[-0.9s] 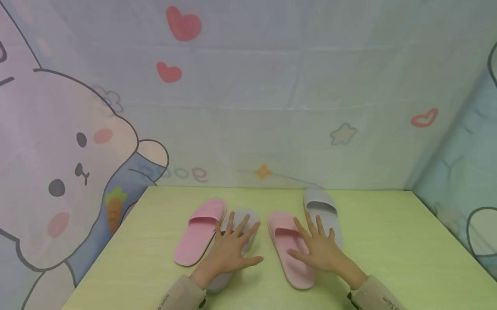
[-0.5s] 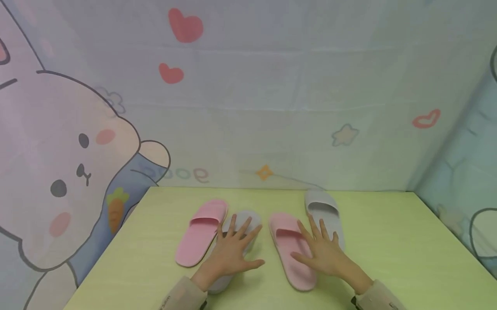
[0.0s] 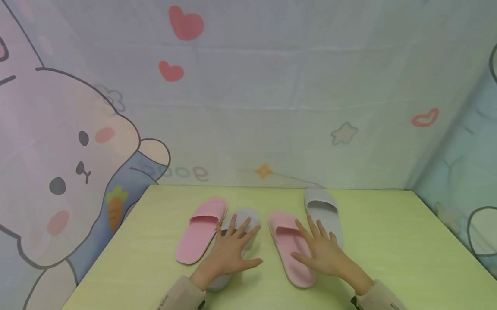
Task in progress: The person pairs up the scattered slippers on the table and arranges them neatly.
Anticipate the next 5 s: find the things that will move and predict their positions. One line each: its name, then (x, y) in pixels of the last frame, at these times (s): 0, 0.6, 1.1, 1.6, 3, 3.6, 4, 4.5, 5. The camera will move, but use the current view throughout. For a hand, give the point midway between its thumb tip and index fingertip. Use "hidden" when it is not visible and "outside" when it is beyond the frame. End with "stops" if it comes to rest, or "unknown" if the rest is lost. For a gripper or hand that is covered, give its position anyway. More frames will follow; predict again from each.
right hand: (290, 231) (289, 231) (290, 234) (290, 238) (303, 239) (308, 237) (310, 237) (316, 232) (315, 230)

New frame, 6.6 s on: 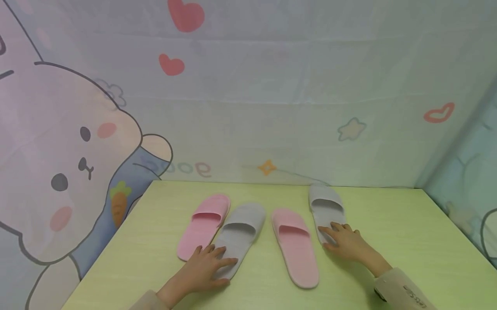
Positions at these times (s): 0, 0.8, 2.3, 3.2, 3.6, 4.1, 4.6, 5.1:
gray slipper: (238, 239) (242, 234) (247, 229) (250, 224) stops
left hand: (232, 264) (238, 257) (246, 249) (252, 243) (257, 240) (258, 239) (258, 238) (262, 224)

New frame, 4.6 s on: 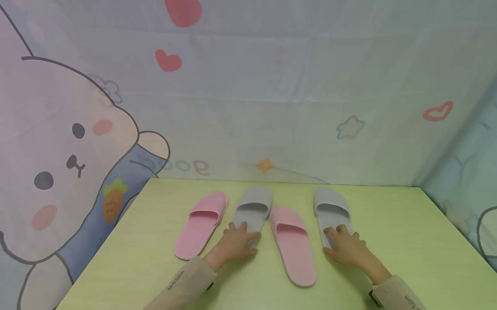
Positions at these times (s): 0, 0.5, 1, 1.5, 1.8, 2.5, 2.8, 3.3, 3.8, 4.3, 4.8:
left hand: (256, 237) (259, 222) (261, 205) (266, 201) (265, 201) stops
right hand: (318, 235) (318, 235) (318, 236) (320, 230) (320, 218) (316, 201) stops

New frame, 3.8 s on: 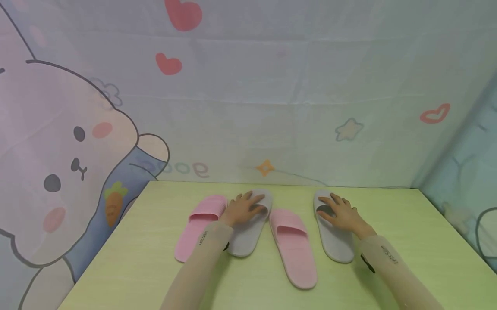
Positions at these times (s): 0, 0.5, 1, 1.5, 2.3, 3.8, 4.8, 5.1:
gray slipper: (334, 226) (334, 226) (335, 227) (336, 229) (338, 231) (339, 232) (343, 236) (345, 237)
right hand: (314, 202) (313, 202) (314, 200) (316, 202) (313, 206) (316, 208) (319, 210) (321, 211)

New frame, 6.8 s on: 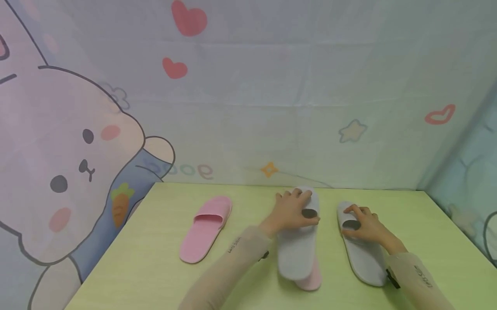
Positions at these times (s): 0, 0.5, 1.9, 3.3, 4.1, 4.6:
gray slipper: (299, 232) (308, 235) (329, 232) (335, 248) stops
gray slipper: (362, 244) (366, 245) (372, 248) stops
left hand: (309, 204) (319, 207) (329, 202) (330, 212) (329, 223) (334, 227)
right hand: (336, 218) (340, 220) (344, 223) (346, 224) (347, 223) (352, 230)

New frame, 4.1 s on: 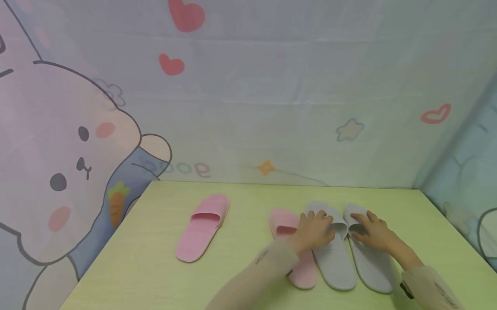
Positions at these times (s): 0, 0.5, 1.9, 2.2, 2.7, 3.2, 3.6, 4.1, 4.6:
gray slipper: (331, 245) (331, 245) (330, 244) (330, 243) (327, 237) (325, 233) stops
gray slipper: (370, 248) (369, 248) (369, 247) (368, 246) (364, 241) (362, 236) stops
left hand: (326, 222) (331, 226) (333, 236) (334, 237) (331, 233) (329, 227) (328, 226) (333, 233) (330, 250)
right hand: (344, 221) (349, 228) (350, 233) (349, 232) (346, 227) (343, 222) (344, 221) (346, 227) (343, 245)

